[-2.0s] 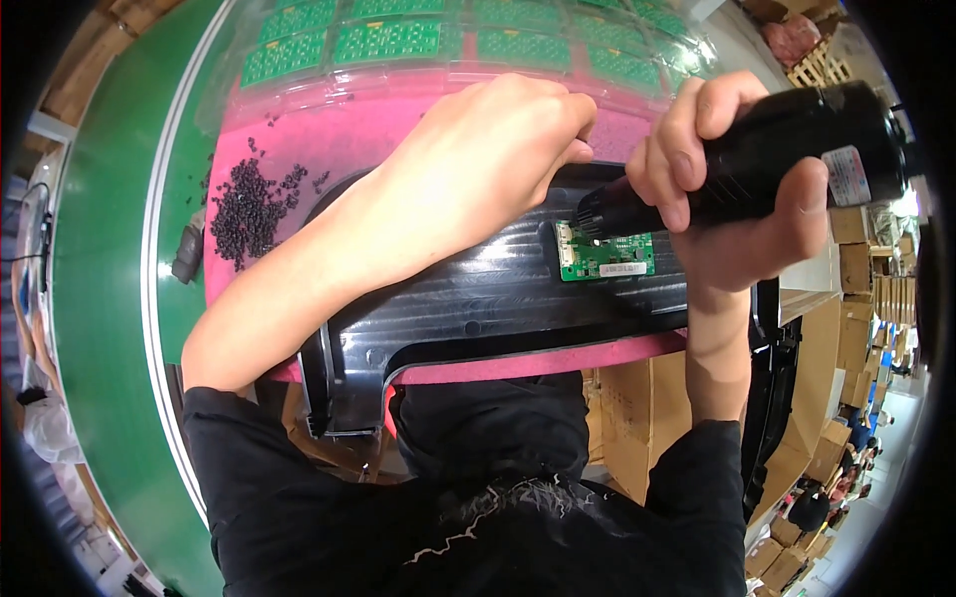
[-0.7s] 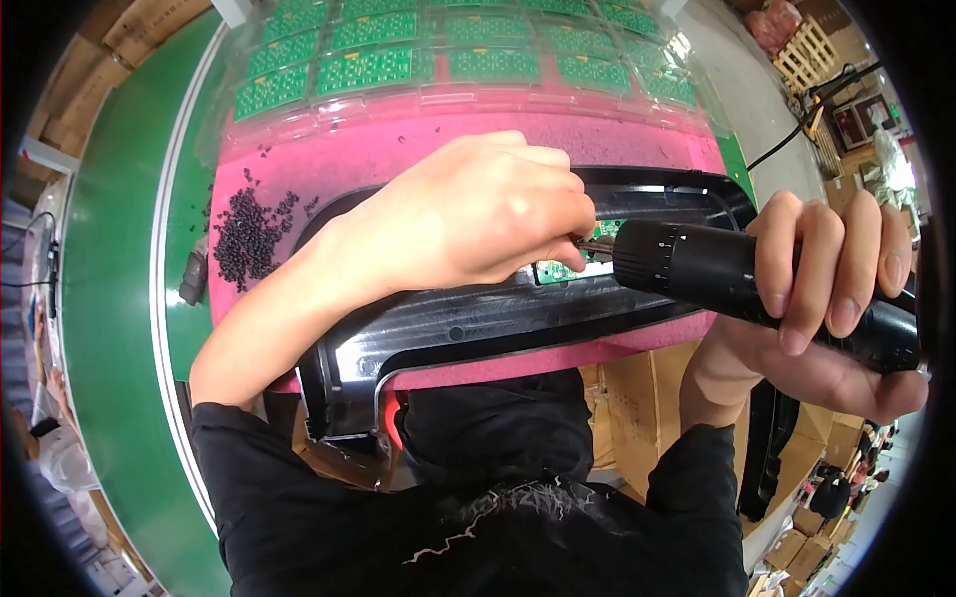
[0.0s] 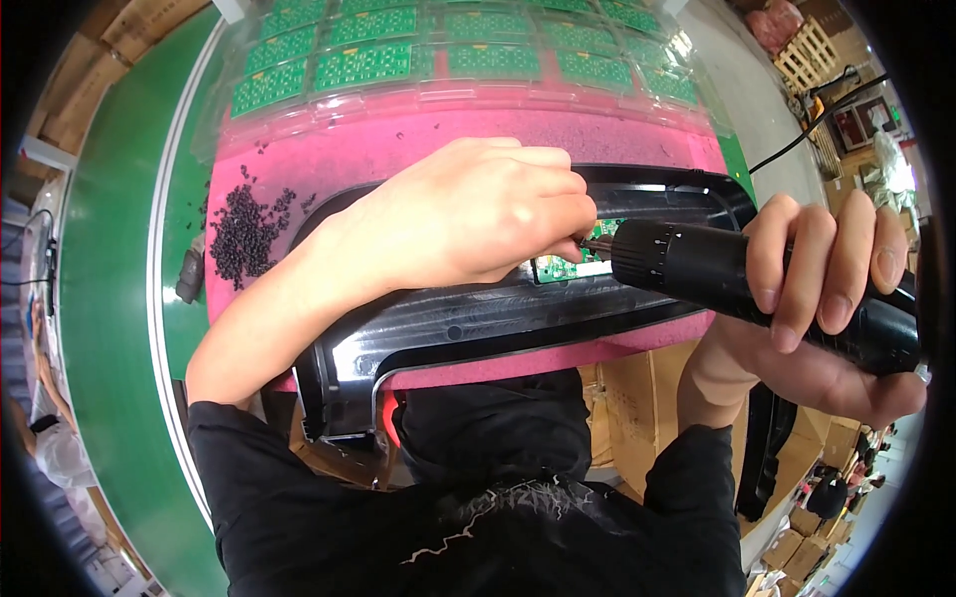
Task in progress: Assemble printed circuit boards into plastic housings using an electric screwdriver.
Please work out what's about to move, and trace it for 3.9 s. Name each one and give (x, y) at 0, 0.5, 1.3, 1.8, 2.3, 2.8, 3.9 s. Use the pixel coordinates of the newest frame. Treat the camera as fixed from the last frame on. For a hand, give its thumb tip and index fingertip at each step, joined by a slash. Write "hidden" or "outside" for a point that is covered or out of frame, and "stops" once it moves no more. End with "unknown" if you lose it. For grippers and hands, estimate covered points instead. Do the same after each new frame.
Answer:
black electric screwdriver: (754, 278) (746, 246) (752, 248) (758, 264) (788, 271) (557, 119) (550, 115)
left hand: (561, 256)/(567, 226) (559, 233)/(558, 214) (549, 206)/(540, 189) (560, 253)/(555, 233) (571, 281)/(590, 192) (495, 166)/(475, 112) (489, 188)/(490, 158)
right hand: (890, 418)/(880, 271) (882, 344)/(764, 196) (811, 384)/(670, 199) (894, 391)/(848, 229) (893, 335)/(827, 212) (758, 208)/(760, 215) (732, 208)/(732, 193)

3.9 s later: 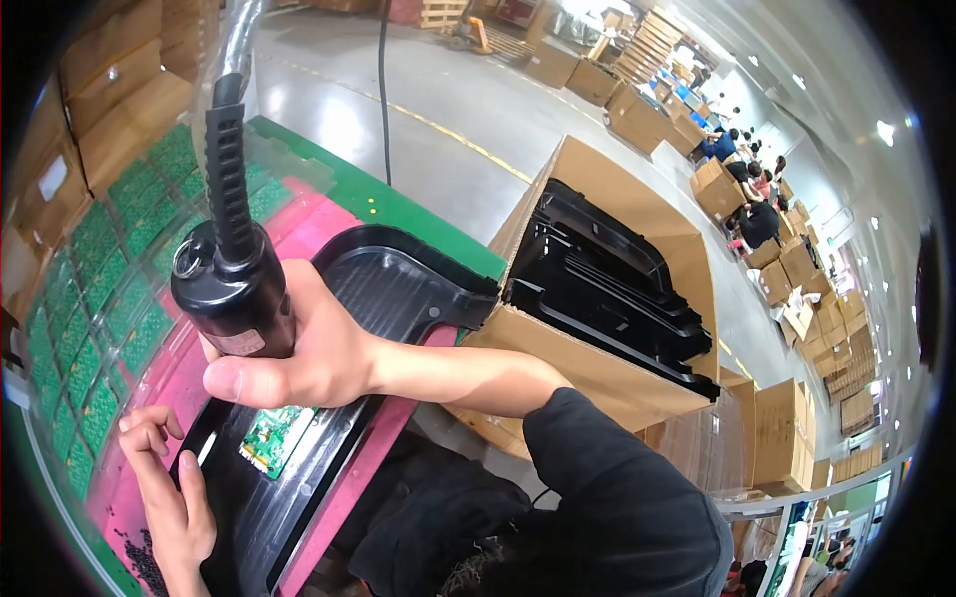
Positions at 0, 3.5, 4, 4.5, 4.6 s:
black electric screwdriver: (235, 296) (271, 242) stops
black plastic housing: (612, 236) (604, 237) (603, 237) (608, 170) (566, 144)
right hand: (211, 392)/(226, 354) (583, 255)/(590, 247) (583, 254)/(583, 247) (611, 168)/(630, 153) (573, 189)/(581, 170)

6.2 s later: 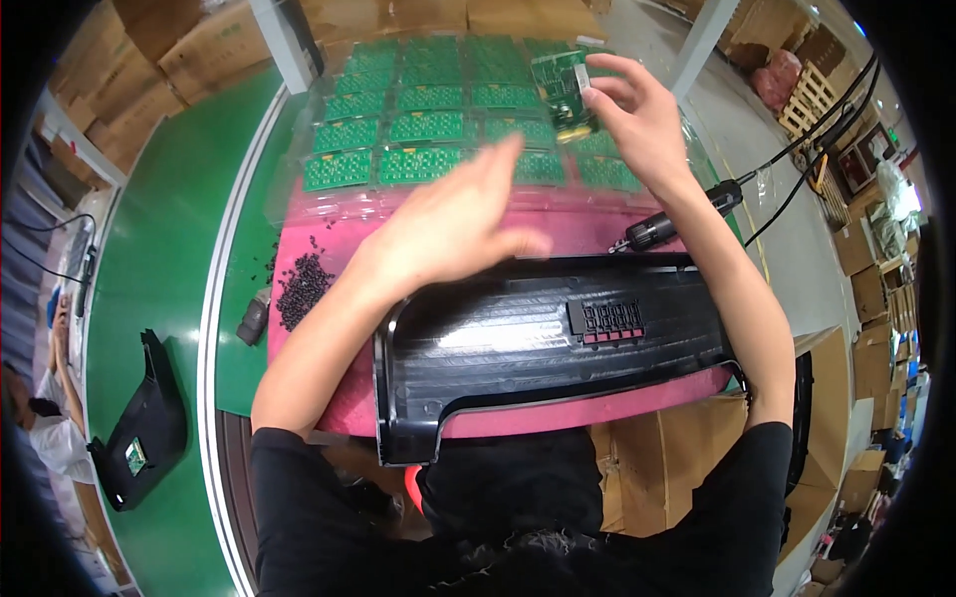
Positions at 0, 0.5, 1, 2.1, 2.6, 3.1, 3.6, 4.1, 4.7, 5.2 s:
black electric screwdriver: (680, 218) (680, 218) (680, 218) (680, 218) (680, 218) (649, 168) (699, 198) (710, 233) (698, 251) (706, 216)
black plastic housing: (545, 340) (545, 340) (545, 340) (522, 340) stops
green circuit board: (565, 93) (603, 266) (607, 315) (584, 311) stops
left hand: (530, 240)/(515, 157) (577, 293)/(614, 234) (567, 338)/(578, 284) (544, 270)/(532, 243) (354, 271)/(359, 255) (349, 255)/(362, 248) (556, 243)/(566, 228) (567, 239)/(569, 238) (565, 271)/(570, 253) (535, 282)/(551, 269)
right hand: (590, 93)/(590, 63) (649, 291)/(666, 210) (643, 339)/(651, 288) (645, 299)/(653, 249) (738, 182)/(732, 175) (670, 130)/(656, 127) (797, 175)/(742, 140) (811, 217)/(766, 184) (817, 249)/(759, 194) (774, 198)/(702, 186)

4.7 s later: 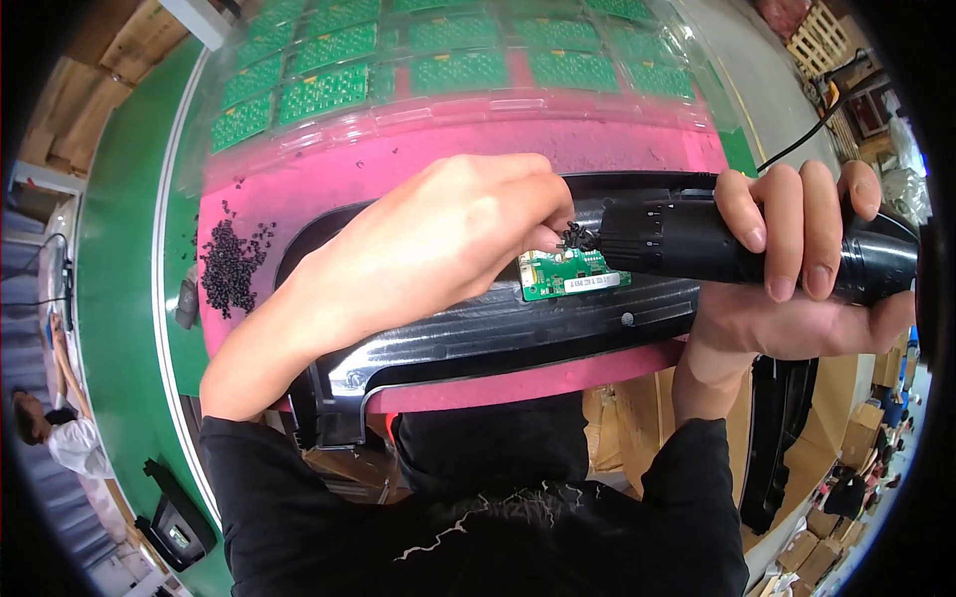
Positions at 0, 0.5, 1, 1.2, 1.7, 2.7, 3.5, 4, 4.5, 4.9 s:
black electric screwdriver: (754, 246) (775, 195) (760, 178) (753, 168) (736, 227) (719, 199) (670, 205) (619, 188) (637, 113) (688, 243)
left hand: (544, 241)/(551, 216) (503, 252)/(525, 232) (477, 264)/(531, 260) (466, 268)/(523, 261) (491, 263)/(527, 244) (522, 243)/(533, 212) (499, 162)/(486, 155) (496, 167)/(475, 157) (481, 179)/(473, 168) (499, 227)/(497, 205)
right hand: (909, 316)/(863, 198) (877, 207)/(765, 136) (855, 198)/(736, 138) (834, 179)/(707, 124) (897, 246)/(830, 170) (860, 185)/(798, 142) (802, 203)/(690, 105) (609, 176)/(624, 71) (523, 122)/(545, 62) (834, 259)/(816, 161)

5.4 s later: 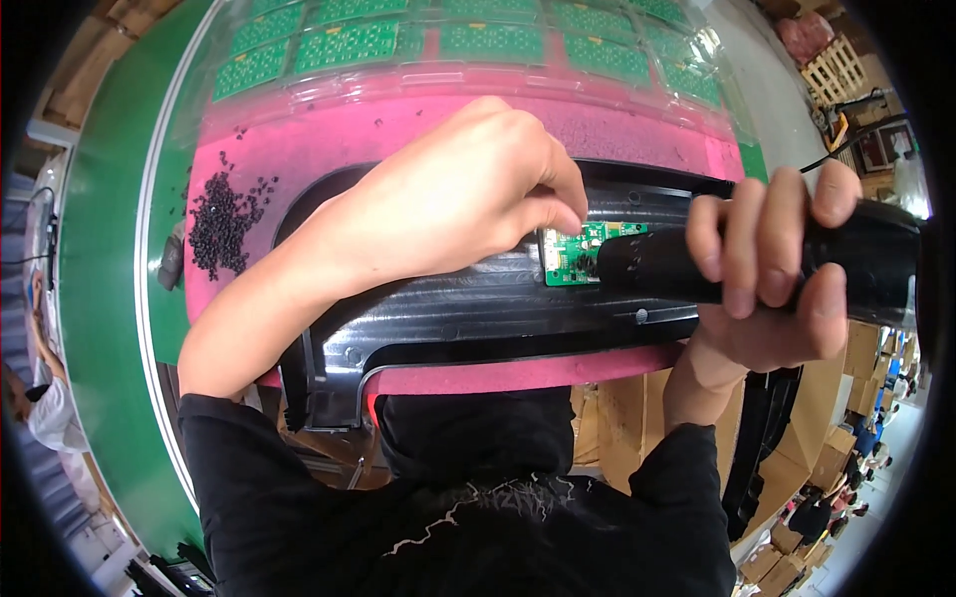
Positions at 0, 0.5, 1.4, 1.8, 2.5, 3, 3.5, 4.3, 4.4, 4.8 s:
black electric screwdriver: (762, 266) (753, 279) (809, 346) (822, 289) (802, 235) (687, 59) stops
black plastic housing: (508, 291) (508, 291) (508, 291) (508, 291) (508, 291) (534, 254) (538, 156) hidden hidden hidden
green circuit board: (595, 254) (595, 254) (595, 254) (595, 254) (595, 254) (579, 239) (425, 194) hidden hidden hidden
left hand: (566, 220)/(561, 203) (575, 182)/(549, 173) (587, 292)/(602, 254) (613, 201)/(560, 68) (466, 179)/(456, 138) (419, 183)/(426, 156) (157, 231)/(155, 196) (78, 339)/(65, 344) (76, 330)/(65, 334) (54, 276)/(27, 248)
right hand: (831, 294)/(831, 200) (672, 335)/(708, 217) (890, 428)/(917, 343) (830, 280)/(842, 231) (800, 216)/(792, 173) (798, 122)/(777, 104) (834, 340)/(836, 342) (781, 396)/(787, 400) (765, 413)/(775, 412) (716, 458)/(724, 448)

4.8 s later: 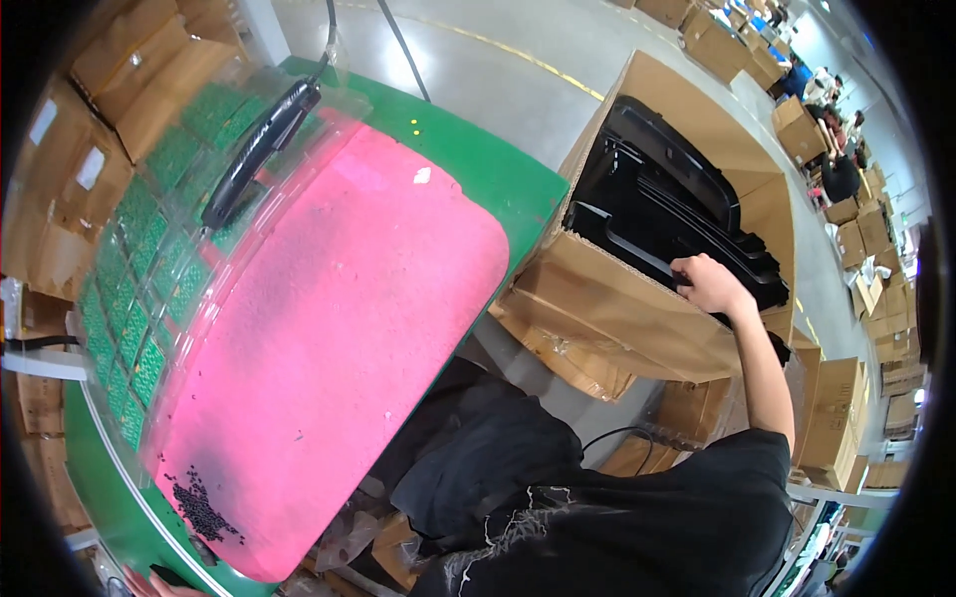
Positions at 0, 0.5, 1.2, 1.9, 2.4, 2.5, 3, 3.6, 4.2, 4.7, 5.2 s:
black electric screwdriver: (260, 152) (260, 152) (260, 152) (260, 152) (260, 152) (260, 152) (260, 152) (260, 152) (260, 152) (260, 152) (176, 175)
black plastic housing: (672, 266) (812, 137) (348, 358) (337, 383) (338, 380) (331, 379) (348, 383) stops
green circuit board: hidden hidden (171, 191) (253, 117) (189, 102) (152, 137) (179, 371) (295, 371) (302, 364) (289, 376) (283, 369)
left hand: (145, 578)/(123, 578) (174, 540)/(165, 520) (259, 394)/(239, 337) (240, 409)/(232, 389) (228, 409)/(218, 399) (219, 406)/(198, 388) (219, 411)/(172, 356) (305, 422)/(270, 375) (307, 415)/(272, 373) (301, 415)/(254, 353) (273, 388)/(239, 355)
right hand: (679, 289)/(676, 273) (881, 146)/(868, 151) (440, 314)/(421, 299) (280, 117)/(243, 101) (213, 112)/(182, 68) (170, 146)/(145, 91) (217, 333)/(185, 241) (366, 341)/(319, 302) (365, 335)/(317, 301) (249, 219)/(228, 158) (168, 221)/(170, 141)

